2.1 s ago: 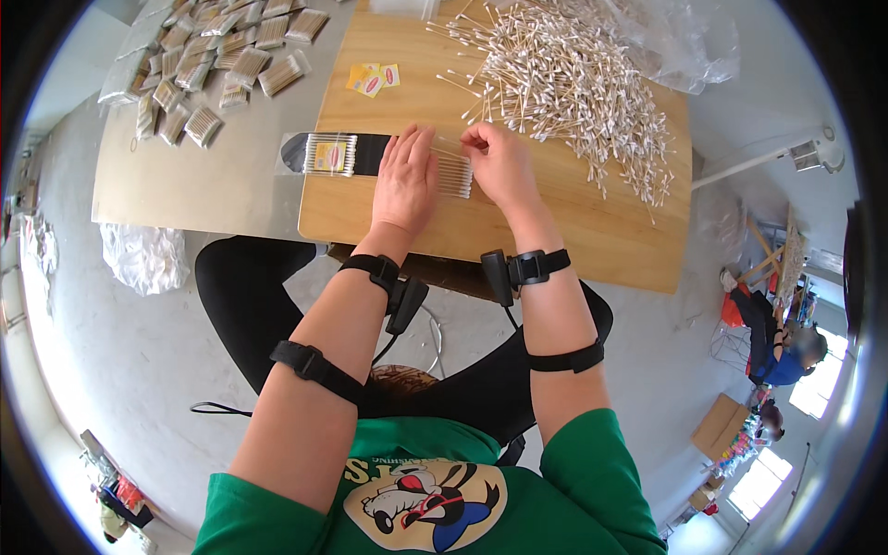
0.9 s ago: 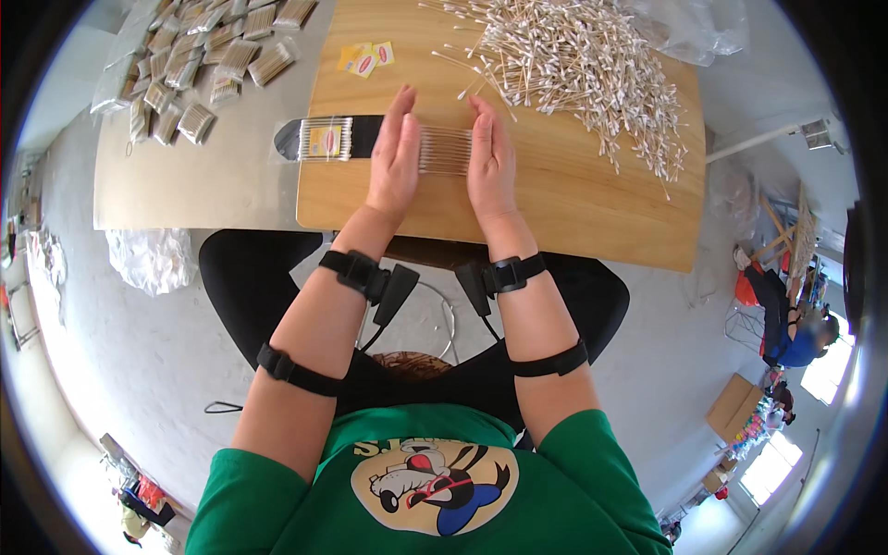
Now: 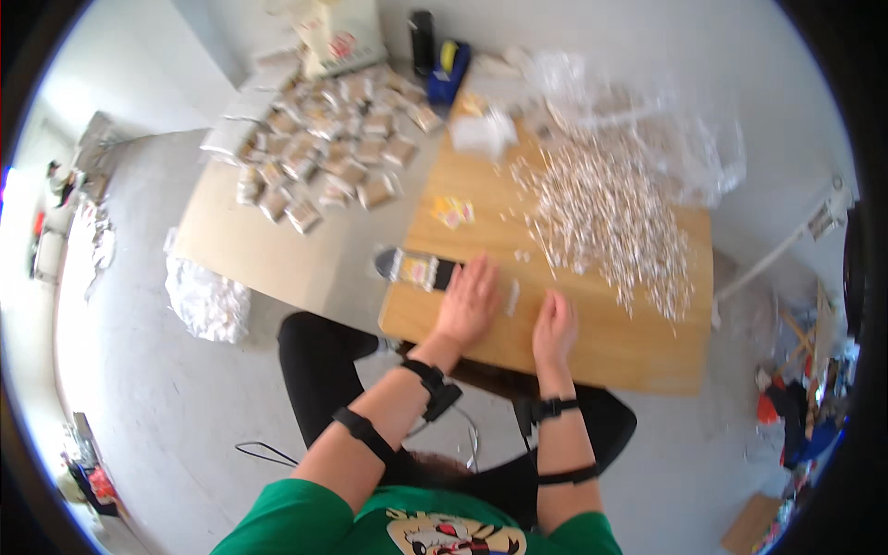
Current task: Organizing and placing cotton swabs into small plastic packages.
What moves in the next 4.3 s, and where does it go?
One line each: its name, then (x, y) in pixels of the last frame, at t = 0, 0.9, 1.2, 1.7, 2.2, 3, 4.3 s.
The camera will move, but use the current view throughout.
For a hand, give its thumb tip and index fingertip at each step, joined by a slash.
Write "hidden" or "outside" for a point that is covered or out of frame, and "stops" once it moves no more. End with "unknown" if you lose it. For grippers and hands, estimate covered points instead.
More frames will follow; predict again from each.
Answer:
right hand: (551, 297)/(550, 294) (550, 309)/(551, 305) (534, 309)/(528, 309) (526, 312)/(519, 312) (528, 309)/(519, 308) (529, 306)/(521, 298) (527, 288)/(523, 284)

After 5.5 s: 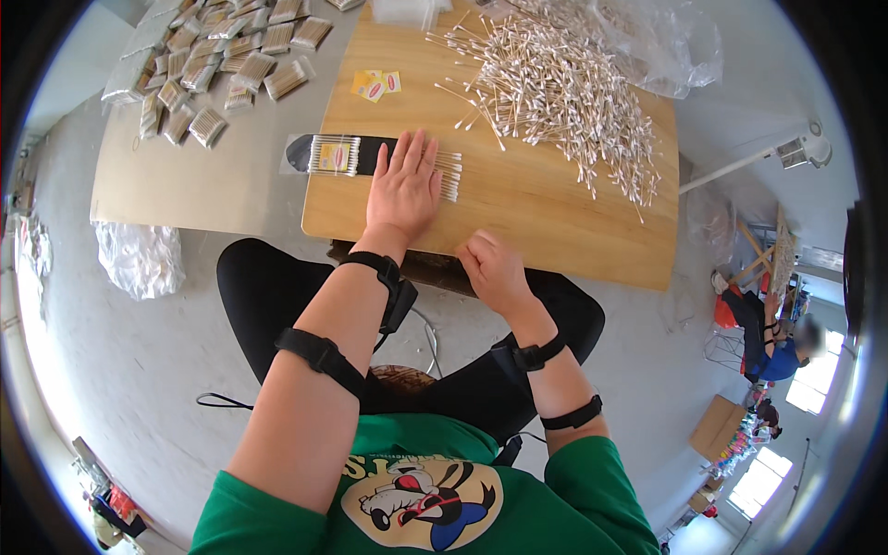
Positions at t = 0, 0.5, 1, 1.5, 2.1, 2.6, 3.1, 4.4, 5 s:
right hand: (464, 242)/(465, 242) (464, 206)/(458, 200) (466, 203)/(459, 197) (467, 201)/(460, 188) (472, 187)/(462, 171) (466, 164)/(463, 157) (482, 146)/(494, 144) (474, 144)/(474, 139) (484, 158)/(477, 153)

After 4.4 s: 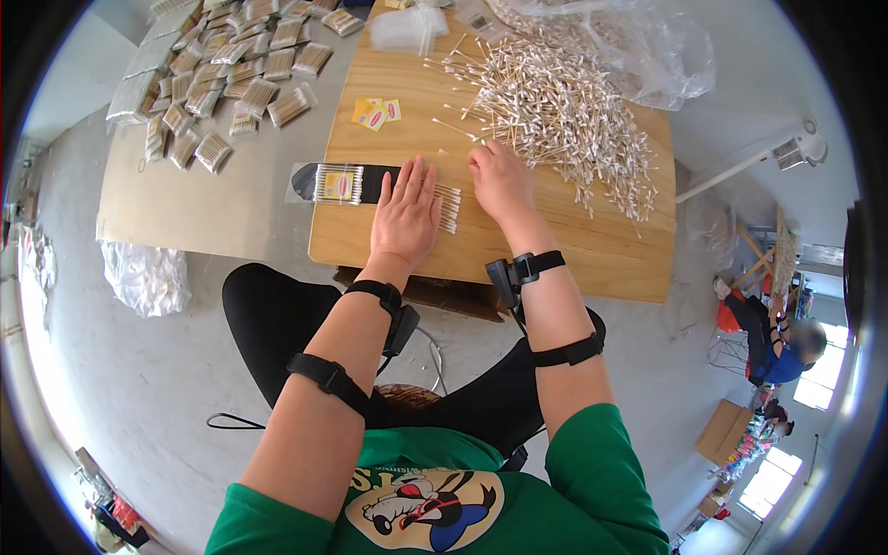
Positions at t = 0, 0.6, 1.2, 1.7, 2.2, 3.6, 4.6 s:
right hand: (474, 167)/(474, 163) (483, 181)/(477, 177) (442, 218)/(452, 180) stops

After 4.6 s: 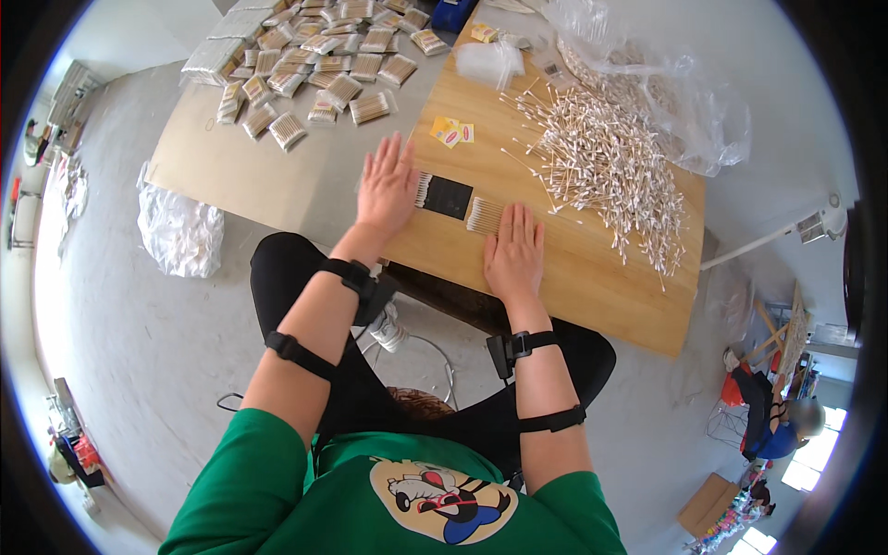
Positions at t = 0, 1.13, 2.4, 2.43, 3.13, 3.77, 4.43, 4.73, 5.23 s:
row of cotton swabs: hidden (435, 197) (411, 185) stops
small loose bunch of cotton swabs: hidden hidden hidden hidden hidden (482, 219) (490, 224) (492, 241) (489, 242)
left hand: (417, 171)/(408, 141) (411, 182)/(411, 155) (355, 145)/(389, 136) (355, 145)/(390, 136) (416, 184)/(422, 149) (470, 223)/(478, 187) (488, 223)/(485, 196) (487, 228)/(484, 221) (478, 213)/(477, 200)

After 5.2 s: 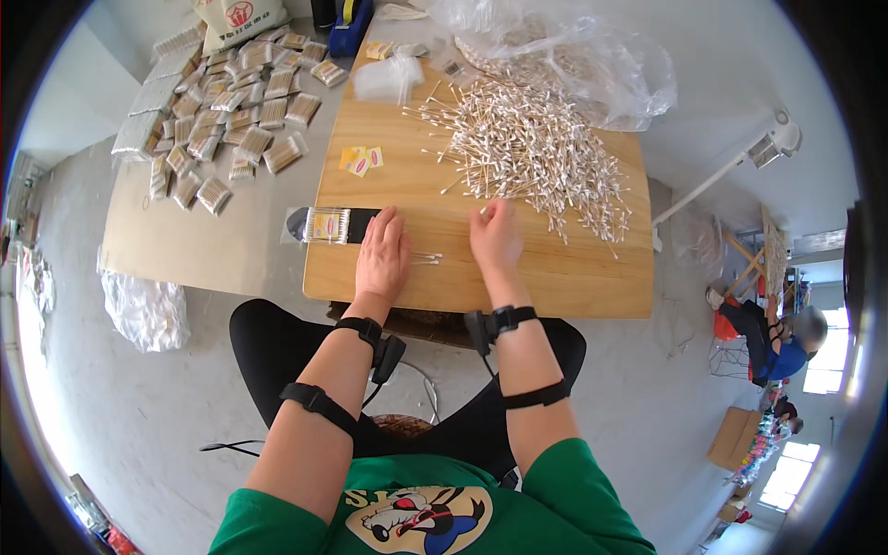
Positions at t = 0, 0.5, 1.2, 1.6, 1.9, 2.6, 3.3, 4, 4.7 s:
left hand: (404, 233)/(400, 220) (410, 256)/(401, 217) unknown
right hand: (466, 218)/(477, 213) (480, 233)/(482, 227) (492, 204)/(495, 200) (438, 218)/(439, 212) (451, 202)/(454, 197) (470, 188)/(472, 182) (457, 226)/(460, 225) (466, 190)/(471, 190) (456, 168)/(462, 163)

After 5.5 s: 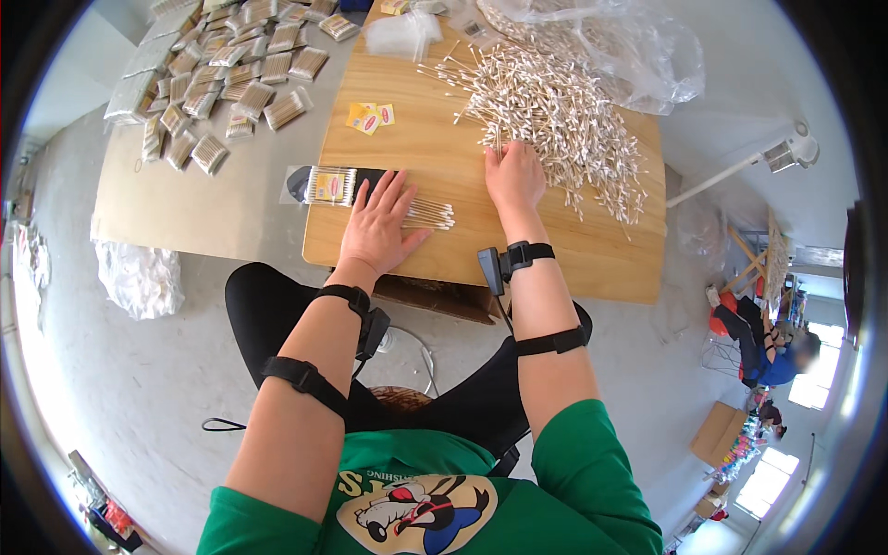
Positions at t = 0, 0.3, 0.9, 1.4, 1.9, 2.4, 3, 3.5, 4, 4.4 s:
single cotton swab: hidden hidden hidden hidden hidden hidden (431, 149) (431, 149) (431, 149) (390, 113)
right hand: (489, 152)/(507, 153) (491, 160)/(499, 165) (463, 162)/(465, 162) (446, 161)/(454, 157) (441, 195)/(444, 192) (484, 136)/(489, 136) (455, 194)/(458, 197) (463, 148)/(464, 147) (423, 138)/(420, 127) (403, 117)/(400, 111)

